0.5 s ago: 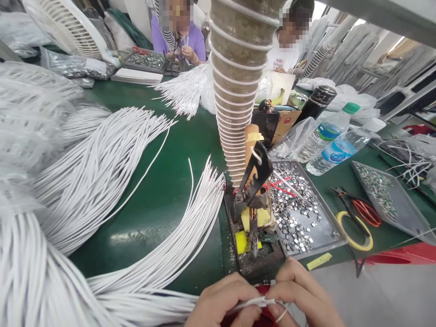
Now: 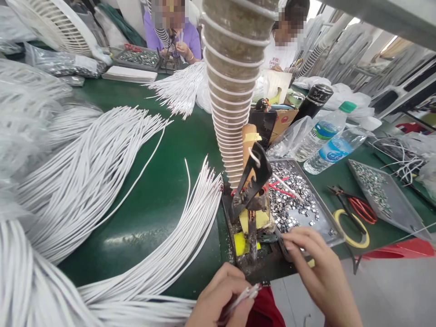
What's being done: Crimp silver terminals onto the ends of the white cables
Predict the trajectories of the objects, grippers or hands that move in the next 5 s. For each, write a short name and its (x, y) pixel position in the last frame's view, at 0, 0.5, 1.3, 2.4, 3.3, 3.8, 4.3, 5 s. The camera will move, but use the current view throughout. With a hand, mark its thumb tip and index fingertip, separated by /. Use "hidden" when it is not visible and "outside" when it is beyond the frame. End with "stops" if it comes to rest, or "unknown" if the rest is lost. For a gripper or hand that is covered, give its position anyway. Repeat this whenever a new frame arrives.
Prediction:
bunch of white cables: hidden (235, 293) (229, 287) (225, 276) (250, 298) (242, 293) (235, 289) (231, 287)
small silver terminal: hidden (290, 233) (259, 279) (259, 270) hidden hidden hidden hidden
right hand: (289, 243)/(281, 240) (294, 234)/(288, 233) (268, 281)/(262, 282) (269, 271)/(264, 282) (272, 287)/(269, 292) (283, 275)/(275, 277) (289, 236)/(287, 240) (272, 279)/(263, 279)

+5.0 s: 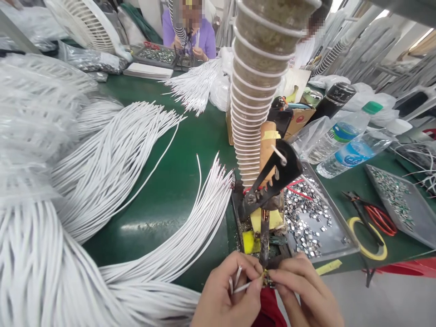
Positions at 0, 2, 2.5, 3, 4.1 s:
bunch of white cables: (238, 282) (266, 305) (253, 295) (242, 287) (232, 276)
right hand: (279, 279)/(271, 278) (277, 308)/(274, 308) (300, 231)/(298, 232) (285, 268)/(281, 273) (278, 272)/(271, 282)

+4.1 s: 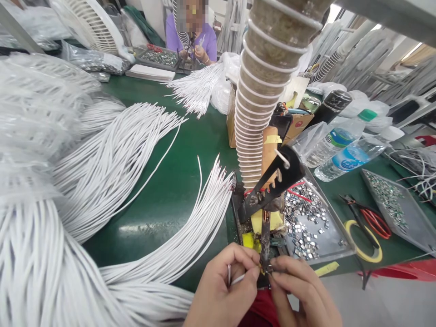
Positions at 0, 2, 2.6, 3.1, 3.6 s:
bunch of white cables: (233, 277) (241, 297) (242, 290) (239, 280) (240, 282)
small silver terminal: hidden hidden (267, 280) (269, 270) (267, 270)
left hand: (262, 270)/(257, 282) (256, 281)/(258, 298) (267, 284)/(257, 293) (263, 274)/(254, 281) (262, 282)/(255, 284)
right hand: (277, 274)/(271, 282) (296, 238)/(294, 240) (275, 281)/(271, 281) (278, 278)/(275, 285) (273, 274)/(270, 282)

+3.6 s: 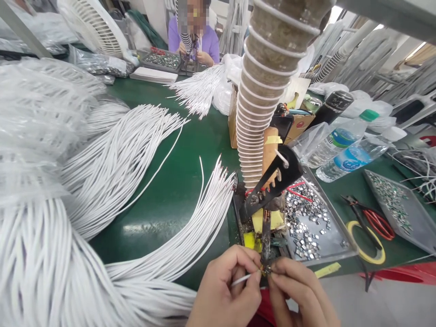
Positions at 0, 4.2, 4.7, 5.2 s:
small silver terminal: hidden hidden (276, 270) (266, 277)
right hand: (274, 273)/(270, 281) (293, 228)/(291, 231) (282, 273)/(278, 275) (275, 279)/(270, 280)

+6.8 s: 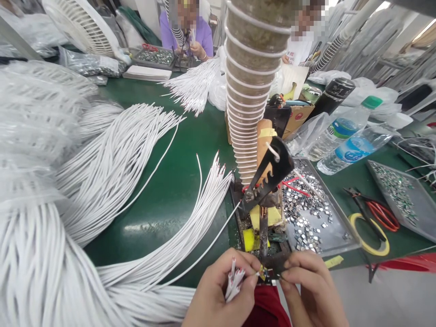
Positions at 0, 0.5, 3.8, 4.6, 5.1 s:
bunch of white cables: (234, 281) (234, 269) hidden (232, 275) (228, 270)
small silver terminal: (267, 273) (267, 261) hidden hidden hidden
left hand: (260, 277)/(254, 287) (258, 265)/(253, 276) unknown
right hand: (288, 275)/(285, 283) (277, 269)/(272, 274) (301, 228)/(301, 234) (278, 277)/(270, 275) (277, 272)/(273, 276)

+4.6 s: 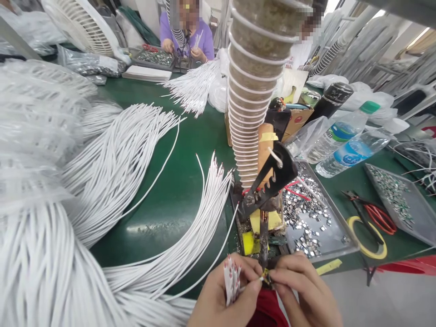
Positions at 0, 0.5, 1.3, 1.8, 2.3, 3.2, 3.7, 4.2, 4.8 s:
bunch of white cables: (232, 280) (228, 274) (229, 275) (226, 271) (227, 277) (249, 308) (244, 300) (240, 293) (237, 288)
small silver terminal: hidden hidden hidden hidden hidden hidden hidden (302, 231) (266, 277)
left hand: (263, 278)/(256, 294) (264, 272)/(253, 286) (259, 273)/(254, 286) (260, 270)/(251, 281) (259, 277)/(253, 287) (260, 302)/(266, 319) unknown
right hand: (278, 281)/(270, 280) (277, 276)/(273, 280) (277, 272)/(272, 277) (278, 275)/(273, 279) (276, 277)/(272, 285) (270, 299)/(269, 304) (304, 235)/(301, 233) (303, 233)/(302, 235) (274, 282)/(271, 284)

